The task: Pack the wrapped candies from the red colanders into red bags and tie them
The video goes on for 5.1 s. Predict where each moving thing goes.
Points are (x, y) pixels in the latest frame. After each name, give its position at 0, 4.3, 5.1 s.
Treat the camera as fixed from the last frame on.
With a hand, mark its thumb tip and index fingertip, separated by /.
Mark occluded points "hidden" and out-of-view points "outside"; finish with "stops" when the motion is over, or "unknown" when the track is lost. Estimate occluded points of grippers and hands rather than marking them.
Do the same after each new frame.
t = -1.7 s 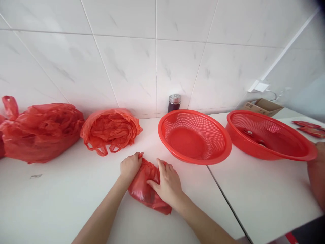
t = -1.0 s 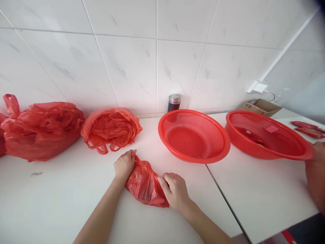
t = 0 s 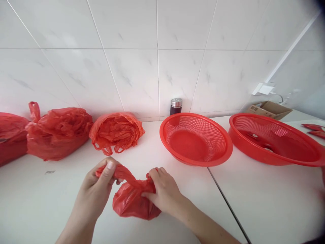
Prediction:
small red plastic bag: (135, 199) hidden outside
left hand: (115, 162)/(117, 178) (121, 134)/(119, 140) (100, 144)/(102, 144)

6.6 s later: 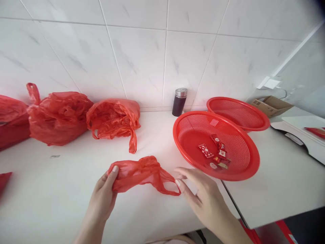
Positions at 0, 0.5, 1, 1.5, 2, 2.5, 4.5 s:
small red plastic bag: (141, 174) (130, 178) (144, 177) (147, 188) (149, 193) (152, 183) hidden
red polka-dot candy packet: (205, 150) (205, 150) (205, 150) (205, 150) (205, 150) (205, 150) (181, 167)
left hand: (120, 167)/(122, 174) (95, 179)/(95, 179) (134, 179)/(138, 178) (123, 173)/(132, 158) (133, 186)/(138, 177) (128, 174)/(127, 168) unknown
right hand: (177, 184)/(171, 173) (160, 189)/(149, 166) (160, 182)/(158, 178) (169, 200)/(169, 201) (172, 192)/(157, 176) (175, 197)/(163, 167) (181, 171)/(174, 164)

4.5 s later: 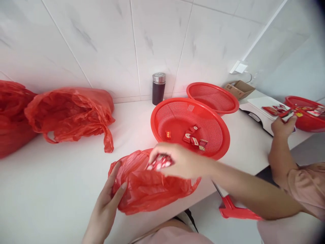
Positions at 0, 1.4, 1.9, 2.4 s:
small red plastic bag: hidden (145, 181) (146, 181) (135, 187)
red polka-dot candy packet: (160, 163) (141, 185) stops
handful of wrapped candies: (192, 138) hidden (183, 134) (145, 178)

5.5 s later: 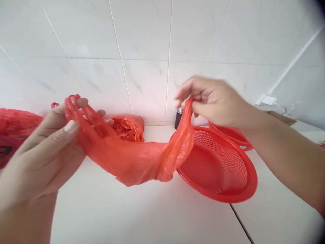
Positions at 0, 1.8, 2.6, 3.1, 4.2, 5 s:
small red plastic bag: (137, 159) (111, 174) (132, 189) (151, 175) (139, 166) (146, 184)
left hand: (80, 117)/(84, 103) (87, 147)/(86, 146) (138, 150)/(132, 153) (130, 172)/(139, 183) (113, 159)/(119, 155) (140, 151)/(139, 159)
right hand: (192, 104)/(178, 102) (155, 169)/(163, 171) (132, 157)/(130, 140) (146, 144)/(137, 146) (170, 149)/(165, 148) (158, 160)/(157, 155)

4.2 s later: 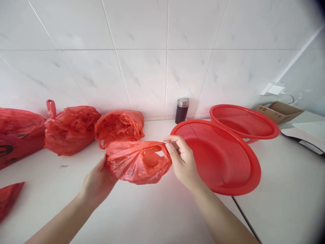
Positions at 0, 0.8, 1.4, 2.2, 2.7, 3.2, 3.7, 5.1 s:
small red plastic bag: (137, 163) (145, 180) (132, 192) (141, 187) (137, 192) (132, 187) (137, 186) (142, 183)
left hand: (110, 156)/(117, 151) (138, 147)/(137, 155) (144, 164)/(136, 169) (128, 171)/(139, 170) (125, 171)/(136, 163) (100, 192)/(102, 193) (126, 160)/(126, 168) (130, 159)/(132, 163)
right hand: (168, 144)/(164, 143) (157, 156)/(155, 151) (122, 169)/(127, 164) (142, 162)/(135, 160) (150, 166)/(144, 168) (163, 166)/(159, 170) (138, 174)/(144, 171) (153, 175)/(154, 160)

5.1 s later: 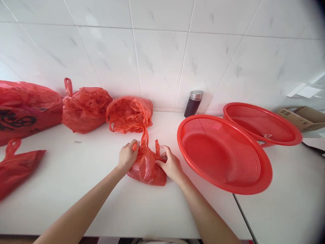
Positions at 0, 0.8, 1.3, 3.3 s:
small red plastic bag: (147, 167) (141, 169) (142, 170) (141, 167)
left hand: (138, 144)/(139, 148) (139, 147)/(138, 152) (138, 148)/(137, 152) (121, 157)/(111, 143)
right hand: (158, 162)/(160, 148) (146, 165)/(144, 154) (147, 167)/(144, 160) (156, 140)/(154, 150)

